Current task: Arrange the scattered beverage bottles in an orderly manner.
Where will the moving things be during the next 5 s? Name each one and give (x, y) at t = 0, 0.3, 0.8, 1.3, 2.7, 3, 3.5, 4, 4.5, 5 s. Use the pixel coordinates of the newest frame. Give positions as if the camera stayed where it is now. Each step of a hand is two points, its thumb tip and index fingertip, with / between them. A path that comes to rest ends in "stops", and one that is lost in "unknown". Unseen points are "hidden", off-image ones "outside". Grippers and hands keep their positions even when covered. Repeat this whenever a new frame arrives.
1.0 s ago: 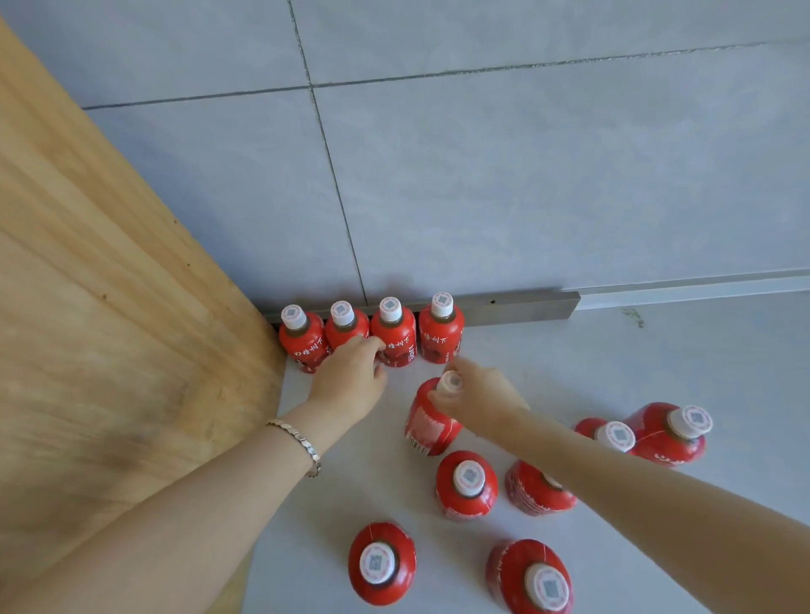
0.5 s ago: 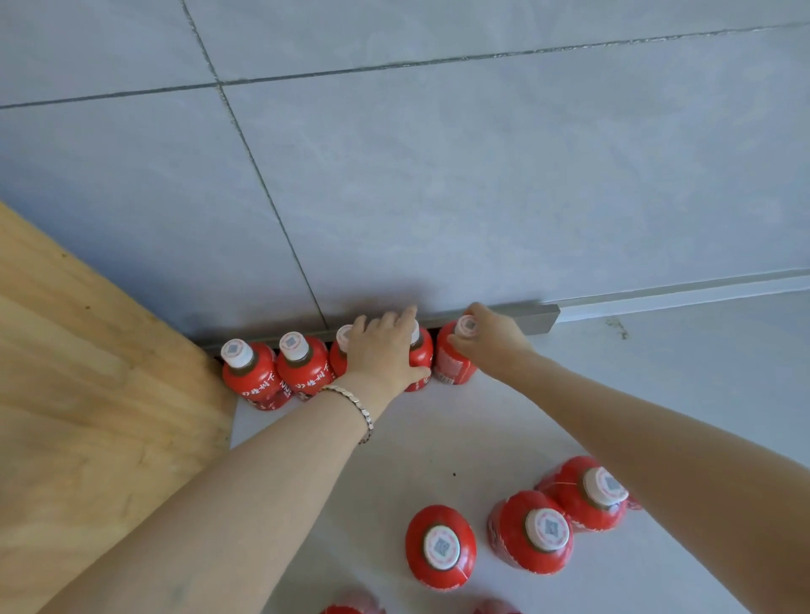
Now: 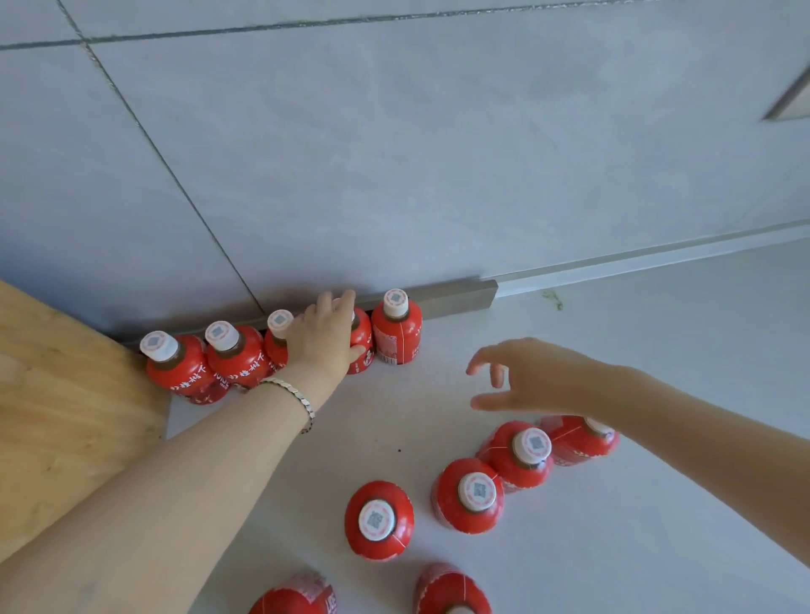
red bottle with white cap: (396, 330) (396, 330) (396, 330) (396, 330) (389, 351) (300, 397) stops
red bottle with white cap: (378, 519) (378, 519) (380, 522) (195, 428) (182, 415) (181, 414) (175, 418) (163, 421) stops
red bottle with white cap: (515, 456) (515, 456) (456, 429) (237, 421) (240, 410) (240, 410) (240, 410) (238, 413) (249, 410) (226, 409)
red bottle with white cap: (295, 598) (295, 598) (295, 598) (295, 598) (295, 598) (295, 598) (295, 598) (317, 559) (354, 386) (352, 389)
left hand: (361, 344)/(348, 292) (360, 372)/(353, 333) (388, 512)/(364, 500) (195, 412)/(179, 418) (193, 423)/(157, 400) (196, 423)/(153, 397) (190, 428)/(157, 402) (229, 428)/(198, 384) (238, 420)/(219, 370) (262, 442)/(243, 387)
right hand: (465, 398)/(461, 369) (497, 465)/(477, 417) (459, 426)/(437, 390) (226, 407)/(244, 376) (371, 347)/(395, 329) (281, 387)/(306, 371) (246, 529)/(239, 459) (299, 572)/(303, 522) (333, 370)/(353, 352) (415, 490)/(425, 433)

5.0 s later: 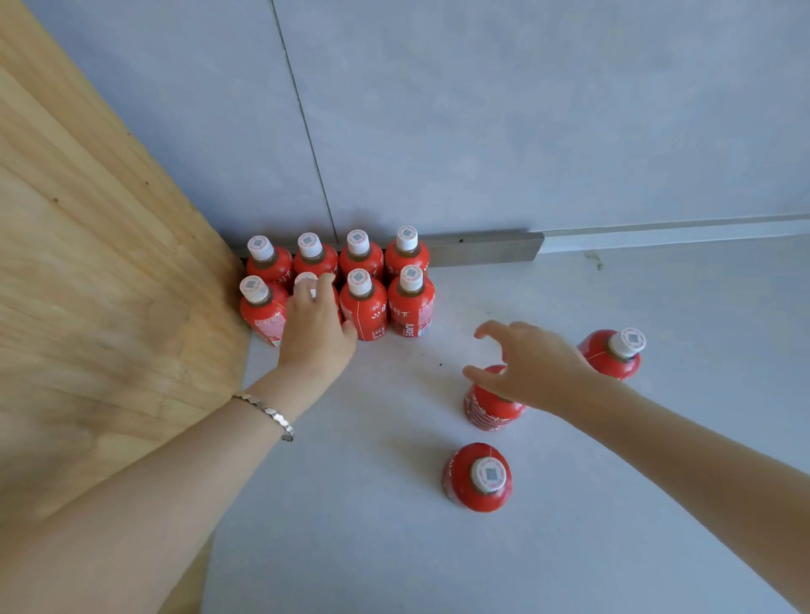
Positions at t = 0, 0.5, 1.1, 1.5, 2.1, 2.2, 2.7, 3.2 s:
red bottle with white cap: (492, 401) (510, 413) (384, 386) (334, 347) (334, 348) (334, 348) (346, 349) (343, 348)
red bottle with white cap: (610, 354) (610, 354) (610, 354) (610, 354) (610, 354) (610, 354) (600, 363) (429, 370)
red bottle with white cap: (477, 476) (489, 476) (291, 361) (283, 351) (265, 342) stops
left hand: (343, 322)/(331, 279) (509, 478)/(482, 438) (293, 346)/(279, 342) (305, 350)/(278, 334) (328, 340)/(304, 313) (347, 344)/(324, 321) (341, 329)/(328, 320) (341, 326)/(332, 308)
right hand: (462, 367)/(472, 333) (505, 410)/(520, 384) (375, 376)/(386, 355) (316, 358)/(349, 323) (362, 385)/(367, 364) (424, 379)/(421, 365) (611, 338)/(626, 327) (421, 358)/(430, 341)

